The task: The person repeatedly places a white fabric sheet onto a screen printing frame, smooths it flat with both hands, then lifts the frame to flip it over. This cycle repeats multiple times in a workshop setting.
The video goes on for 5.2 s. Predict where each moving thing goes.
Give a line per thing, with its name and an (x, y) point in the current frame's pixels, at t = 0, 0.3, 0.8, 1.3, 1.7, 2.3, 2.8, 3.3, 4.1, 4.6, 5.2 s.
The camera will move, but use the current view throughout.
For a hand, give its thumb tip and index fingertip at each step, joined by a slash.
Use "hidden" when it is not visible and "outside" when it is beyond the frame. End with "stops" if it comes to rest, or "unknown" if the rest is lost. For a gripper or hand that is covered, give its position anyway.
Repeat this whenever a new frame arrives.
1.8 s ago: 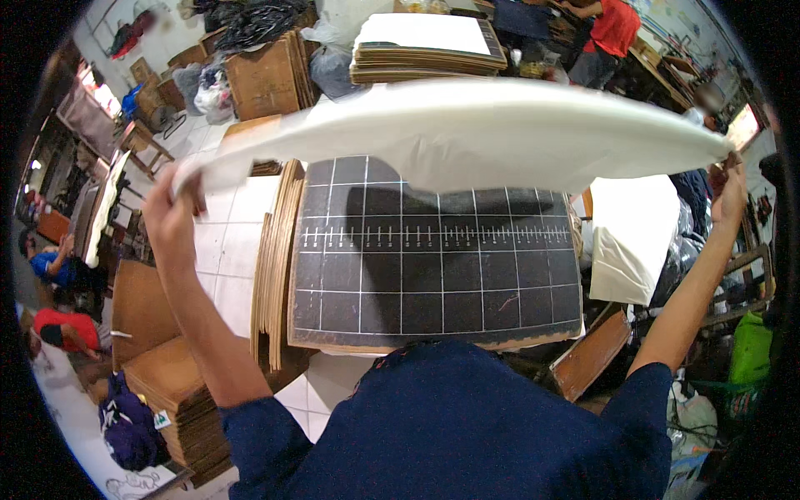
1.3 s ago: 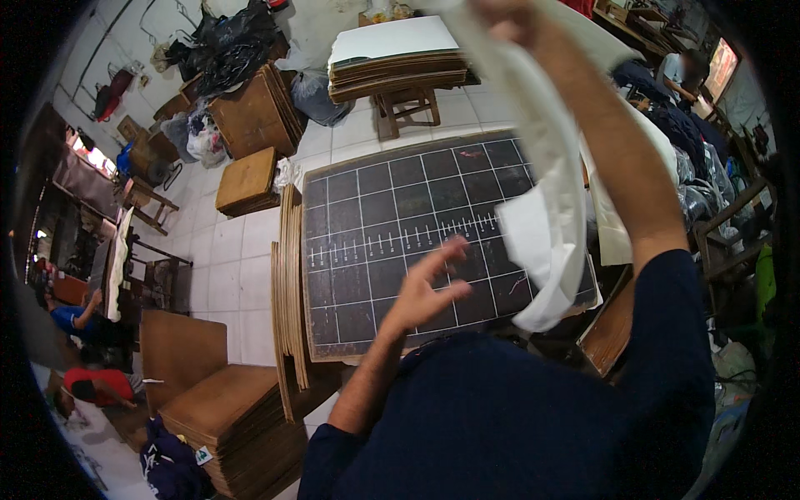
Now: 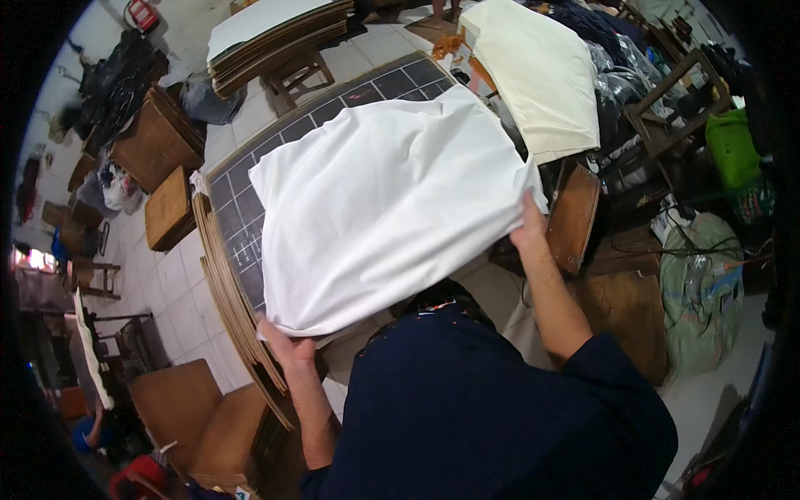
white fabric panel: (388, 206) (396, 212) (382, 226) (346, 142) (297, 104) (339, 149) (349, 148) (357, 156) (364, 173) (371, 182) (375, 186)
left hand: (266, 312)/(281, 298) (306, 334)/(316, 325) (198, 335)/(213, 312) (151, 193)/(165, 187) (101, 199)/(110, 177) (234, 235)/(239, 242) (246, 247)/(246, 252) (270, 277)/(261, 275) (290, 318)/(279, 314) (296, 332)/(285, 326) (297, 339)/(287, 331)
right hand: (525, 191)/(517, 192) (570, 181)/(564, 178) (634, 148)/(621, 129) (517, 1)/outside outside (478, 93)/(473, 98) (489, 95)/(496, 106) (516, 123)/(518, 132) (535, 153)/(539, 159) (542, 166)/(547, 173) (541, 172)/(549, 180)

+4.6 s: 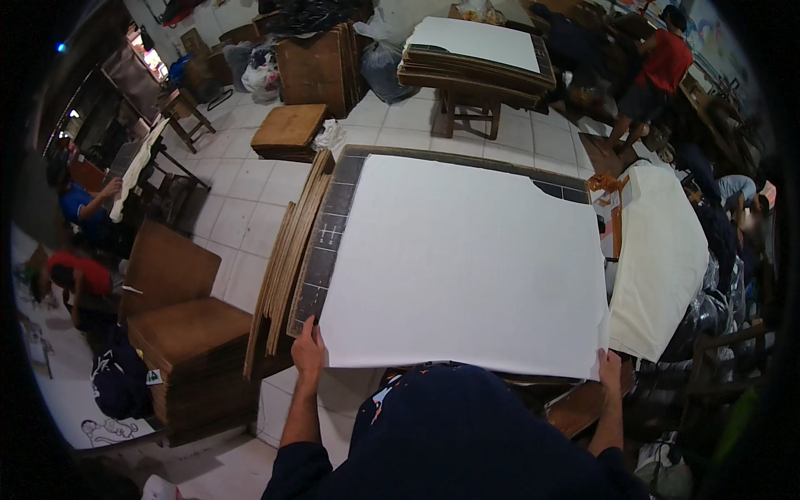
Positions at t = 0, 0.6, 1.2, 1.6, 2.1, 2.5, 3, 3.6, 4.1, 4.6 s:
white fabric panel: (469, 265) (468, 271) (470, 274) (472, 273) (471, 272) (465, 273) stops
left hand: (317, 328)/(312, 316) (313, 333)/(310, 320) (312, 334)/(307, 322) (314, 333)/(308, 320) (307, 341)/(287, 336) (304, 337)/(315, 341) (363, 354)/(381, 356) (389, 367)/(391, 370) (383, 378)/(381, 380) (403, 291)/(398, 288)
right hand: (601, 349)/(600, 357) (597, 353)/(597, 363) (593, 356)/(593, 367) (592, 355)/(593, 365) (593, 362)/(587, 371) (594, 366)/(587, 377) (558, 370)/(554, 384) (495, 382)/(494, 394) (596, 386)/(582, 387) (585, 370)/(579, 369)

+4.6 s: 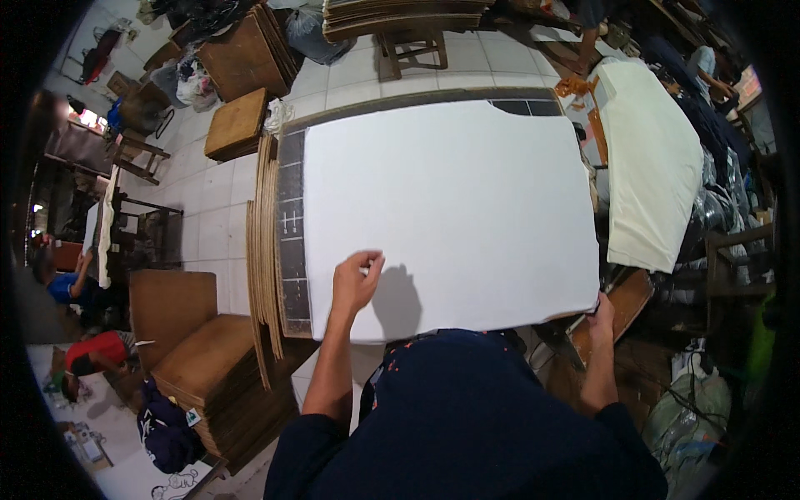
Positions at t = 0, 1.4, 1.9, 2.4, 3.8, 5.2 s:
left hand: (381, 258)/(377, 257) (368, 143)/(353, 124) (309, 176)/(298, 182) (305, 180)/(299, 184) (333, 194)/(305, 181) (393, 277)/(372, 245)
right hand: (599, 289)/(593, 289) (381, 135)/(378, 112) (396, 145)/(397, 121) (398, 145)/(398, 124) (397, 144)/(396, 121) (580, 252)/(605, 242)

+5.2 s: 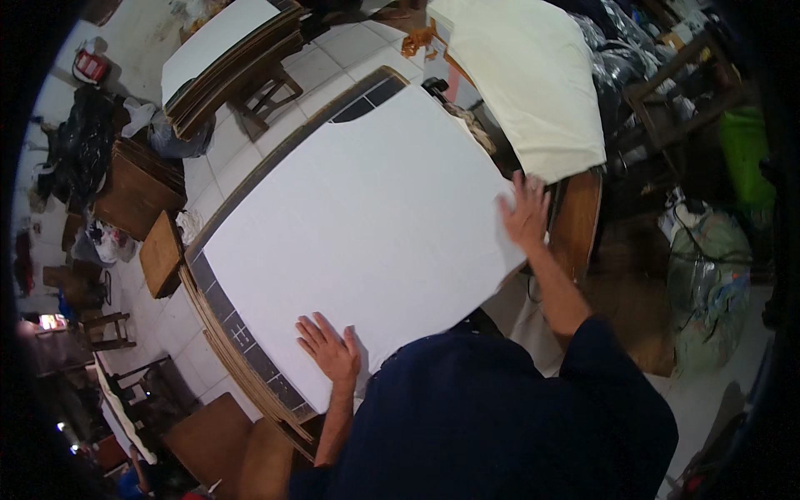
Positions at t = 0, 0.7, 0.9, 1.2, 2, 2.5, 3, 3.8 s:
black gridded board with red stripes: (246, 390) (246, 390) (246, 390) (270, 386) (266, 399) (233, 401) (202, 334) (396, 327)
left hand: (346, 327)/(311, 314) (430, 349)/(432, 327) (365, 350)/(356, 339) (281, 417)/(286, 418) (285, 438)/(283, 436) (289, 464)/(278, 453) (247, 418)/(249, 402) (230, 430)/(222, 416)
right hand: (501, 198)/(520, 174) (568, 231)/(579, 229) (524, 292)/(523, 300) (469, 348)/(468, 345) (365, 415)/(360, 401) (254, 422)/(259, 416) (330, 444)/(311, 416) (637, 349)/(640, 301)

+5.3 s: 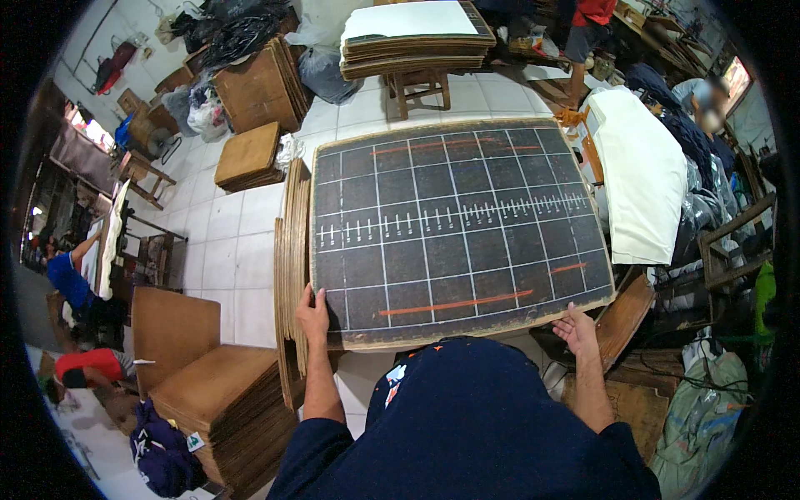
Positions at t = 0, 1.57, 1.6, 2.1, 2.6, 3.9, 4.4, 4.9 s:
white fabric panel: (640, 172) (640, 172) (640, 172) (650, 183) (665, 180) (601, 190) (522, 270) (553, 306)
left hand: (321, 290)/(309, 283) (386, 324)/(365, 305) (397, 326)/(376, 305) (508, 255)/(494, 240) (667, 221)/(657, 231) (611, 237)/(600, 223) (414, 353)/(419, 346) (407, 365)/(419, 363)
right hand: (571, 302)/(564, 311) (611, 278)/(614, 274) (614, 276)/(618, 272) (654, 248)/(654, 245) (671, 241)/(672, 236) (644, 220)/(622, 207) (594, 247)/(579, 240) (681, 266)/(669, 249)

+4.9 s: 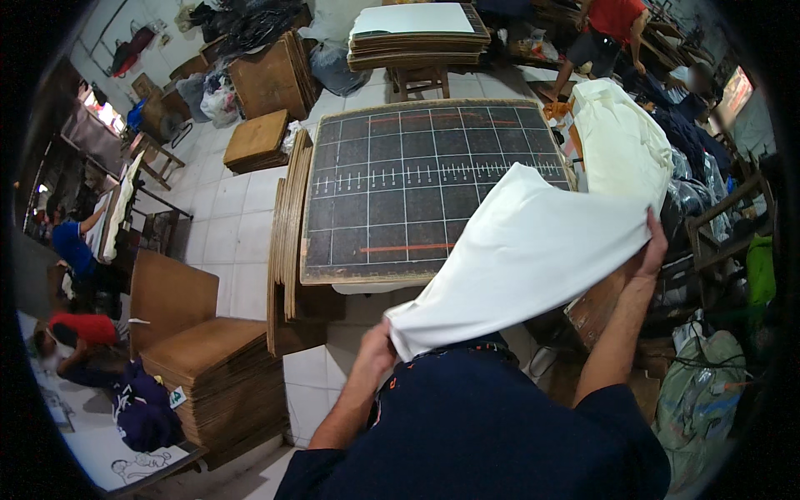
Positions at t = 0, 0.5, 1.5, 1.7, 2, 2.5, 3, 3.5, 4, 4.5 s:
white fabric panel: (525, 256) (456, 241) (449, 31) (446, 91) (441, 135) (445, 160) (448, 160) (447, 162) (450, 167) (453, 182)
left hand: (386, 315)/(398, 316) (213, 257)/(239, 253) (235, 19)/(248, 18) (261, 80)/(275, 92) (329, 184)/(330, 192) (324, 200)/(323, 210) (324, 213)/(325, 220) (322, 211)/(323, 217) (329, 229)/(328, 238) (331, 266)/(331, 277)
right hand: (650, 213)/(636, 200) (691, 187)/(681, 177) (651, 39)/(637, 28) (633, 89)/(621, 83) (581, 171)/(574, 169) (572, 181)/(570, 187) (584, 186)/(580, 192) (582, 190)/(581, 197) (592, 210)/(592, 219) (599, 223)/(600, 230)

